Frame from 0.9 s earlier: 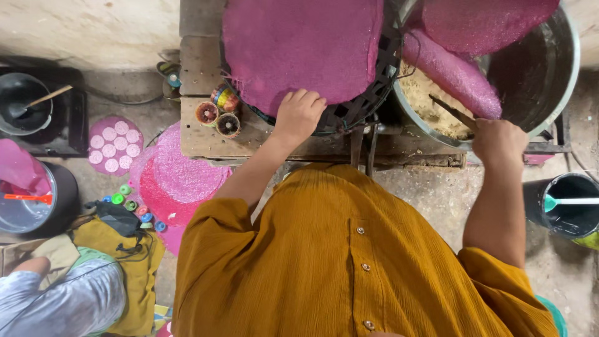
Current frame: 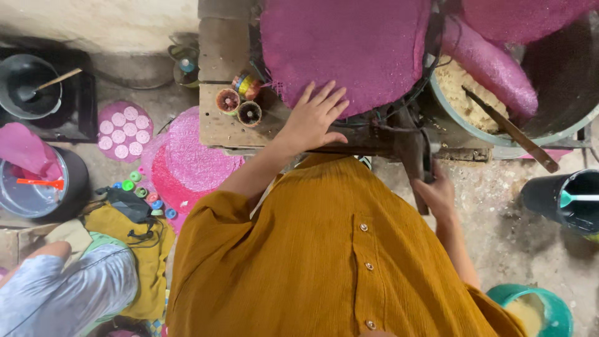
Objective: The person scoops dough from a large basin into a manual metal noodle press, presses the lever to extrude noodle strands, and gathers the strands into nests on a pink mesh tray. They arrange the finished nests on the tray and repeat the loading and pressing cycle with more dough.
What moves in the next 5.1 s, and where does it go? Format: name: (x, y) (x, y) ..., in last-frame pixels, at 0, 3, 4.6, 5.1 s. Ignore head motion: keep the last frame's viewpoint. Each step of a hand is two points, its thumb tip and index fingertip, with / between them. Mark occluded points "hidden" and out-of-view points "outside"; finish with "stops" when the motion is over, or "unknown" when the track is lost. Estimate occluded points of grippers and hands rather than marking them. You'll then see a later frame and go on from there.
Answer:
noodle press half with dough cylinder: (426, 157) (397, 64) (352, 62) (348, 64)
noodle press half with white plunger: (408, 145) (429, 58) (362, 40) (363, 44)
left hand: (346, 141)/(348, 100) (398, 54)/(400, 52) unknown
right hand: (415, 183)/(424, 162) (475, 95)/(468, 92) (412, 62)/(418, 83) (409, 67)/(413, 76)

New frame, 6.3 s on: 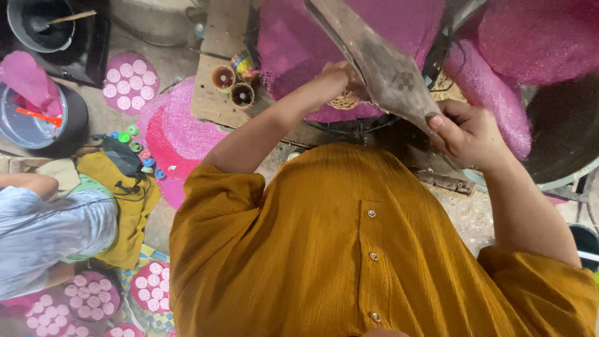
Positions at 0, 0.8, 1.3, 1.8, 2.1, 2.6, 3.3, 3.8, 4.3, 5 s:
noodle press half with dough cylinder: (373, 86) (434, 29) (482, 101) (427, 76) (408, 45) (364, 7) (356, 57) (376, 64) (387, 61) (451, 80)
noodle press half with white plunger: (395, 79) (459, 13) (555, 105) (593, 138) (520, 93) (453, 81) (400, 110) (407, 114) (400, 113) (411, 112)
long wooden spatula: (492, 163) (492, 163) (492, 163) (492, 163) (492, 163) (498, 158) (507, 116) (500, 139) (545, 161) outside
scooped lump of dough: hidden hidden hidden hidden hidden hidden hidden hidden (455, 142) (495, 87)
left hand: (354, 66)/(360, 82) (430, 15)/outside (447, 95)/(456, 92) (426, 95)/(441, 72) (446, 71)/(456, 46) (407, 38)/(411, 11) (382, 91)/(388, 67) (395, 95)/(404, 70) (394, 90)/(402, 66) (438, 93)/(452, 71)
right hand: (433, 117)/(429, 121) (491, 28)/(480, 37) (532, 94)/(545, 94) outside (545, 117)/(557, 107) (489, 154)/(488, 155) (462, 121)/(463, 123) (454, 140)/(453, 131) (516, 163)/(515, 156) outside

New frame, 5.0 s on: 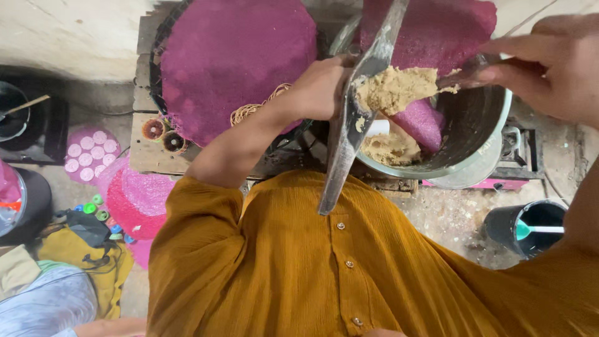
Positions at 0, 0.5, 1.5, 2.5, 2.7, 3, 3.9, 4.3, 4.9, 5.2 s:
noodle press half with dough cylinder: (363, 92) (354, 68) (360, 68) (356, 68) (356, 65) (360, 72) (355, 68) (364, 72) (373, 62) (377, 60)
noodle press half with white plunger: (339, 126) (342, 117) (343, 115) (340, 116) (340, 115) (341, 121) (339, 120) (341, 122) (362, 121) (364, 123)
long wooden spatula: (487, 73) (484, 72) (463, 61) (446, 69) (467, 59) (450, 66) (461, 68) (445, 83) (418, 96) (428, 86)
scooped lump of dough: (395, 89) (369, 65) (379, 61) (361, 63) (365, 58) (365, 67) (359, 64) (365, 71) (380, 52) (384, 51)
left hand: (356, 105)/(362, 84) (350, 79)/(350, 64) (352, 78)/(351, 72) (348, 79)/(348, 69) (351, 75)/(347, 63) (357, 84)/(352, 74) (353, 80)/(348, 74) (357, 86)/(349, 79) (365, 75)/(360, 65) (366, 73)/(360, 65)
right hand: (477, 78)/(481, 50) (418, 90)/(423, 67) (458, 69)/(468, 51) (418, 75)/(426, 60) (482, 59)/(492, 42) (457, 70)/(470, 55) (467, 67)/(484, 50) (398, 84)/(401, 72) (425, 100)/(434, 91) (432, 89)/(446, 86)

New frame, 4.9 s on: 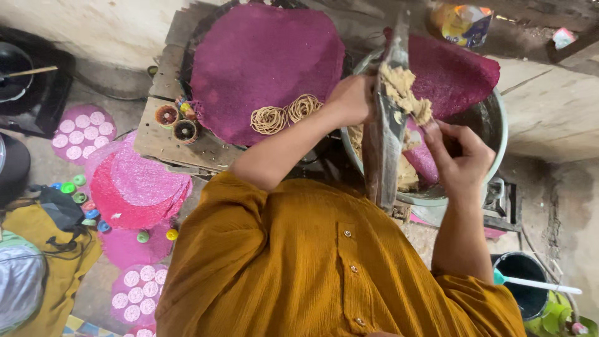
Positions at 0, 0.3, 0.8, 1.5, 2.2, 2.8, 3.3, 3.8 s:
noodle press half with dough cylinder: (391, 94) (395, 93) (389, 91) (339, 47) (309, 30) (327, 46) hidden hidden
noodle press half with white plunger: (373, 145) (374, 147) (372, 144) (381, 123) (374, 94) (381, 76) (368, 90) (352, 109)
long wooden spatula: (434, 127) (444, 120) (434, 121) (477, 121) (434, 146) (414, 136) (421, 174) hidden
scooped lump of dough: (400, 86) (403, 86) (397, 84) (339, 47) (309, 27) (327, 45) hidden hidden
left hand: (382, 104)/(378, 95) (383, 102)/(378, 94) (380, 101)/(376, 92) (362, 80)/(372, 59) (336, 52)/(338, 28) (323, 40)/(342, 34) unknown
right hand: (434, 135)/(442, 128) (441, 126)/(454, 126) (432, 123)/(443, 122) (468, 128)/(473, 127) (431, 150)/(438, 147) (413, 143)/(418, 147) (409, 163)/(414, 165) (412, 119)/(342, 130)

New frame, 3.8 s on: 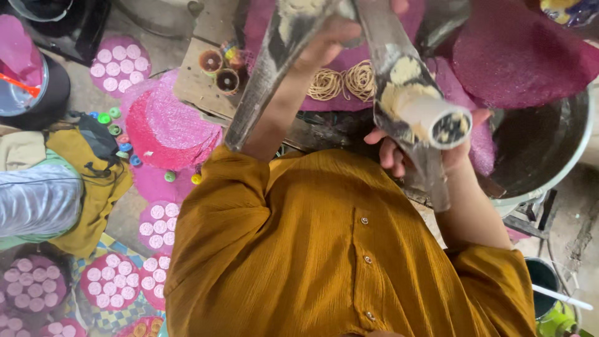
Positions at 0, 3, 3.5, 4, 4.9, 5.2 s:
noodle press half with dough cylinder: hidden (324, 66) (319, 65) (312, 78) (310, 55) (263, 45)
noodle press half with white plunger: (407, 94) (365, 49) (363, 52) (355, 72) (347, 47) (281, 27)
right hand: (478, 121)/(388, 116) (385, 95)/(361, 90) (389, 123)/(373, 115) (383, 145)/(370, 127) (359, 123)/(359, 96) (322, 75)/(315, 53)

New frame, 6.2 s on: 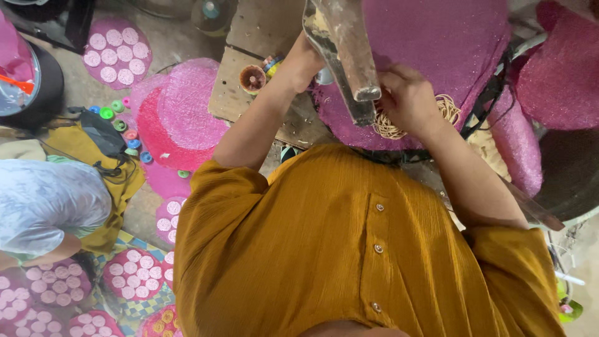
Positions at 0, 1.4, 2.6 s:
noodle press half with dough cylinder: (328, 51) (309, 30) (313, 48)
noodle press half with white plunger: (346, 28) (324, 4) (336, 46)
left hand: (340, 55)/(340, 24) (323, 39)/(319, 6) (331, 56)/(330, 33)
right hand: (381, 93)/(373, 81) (339, 77)/(325, 63) (498, 145)/(500, 143)

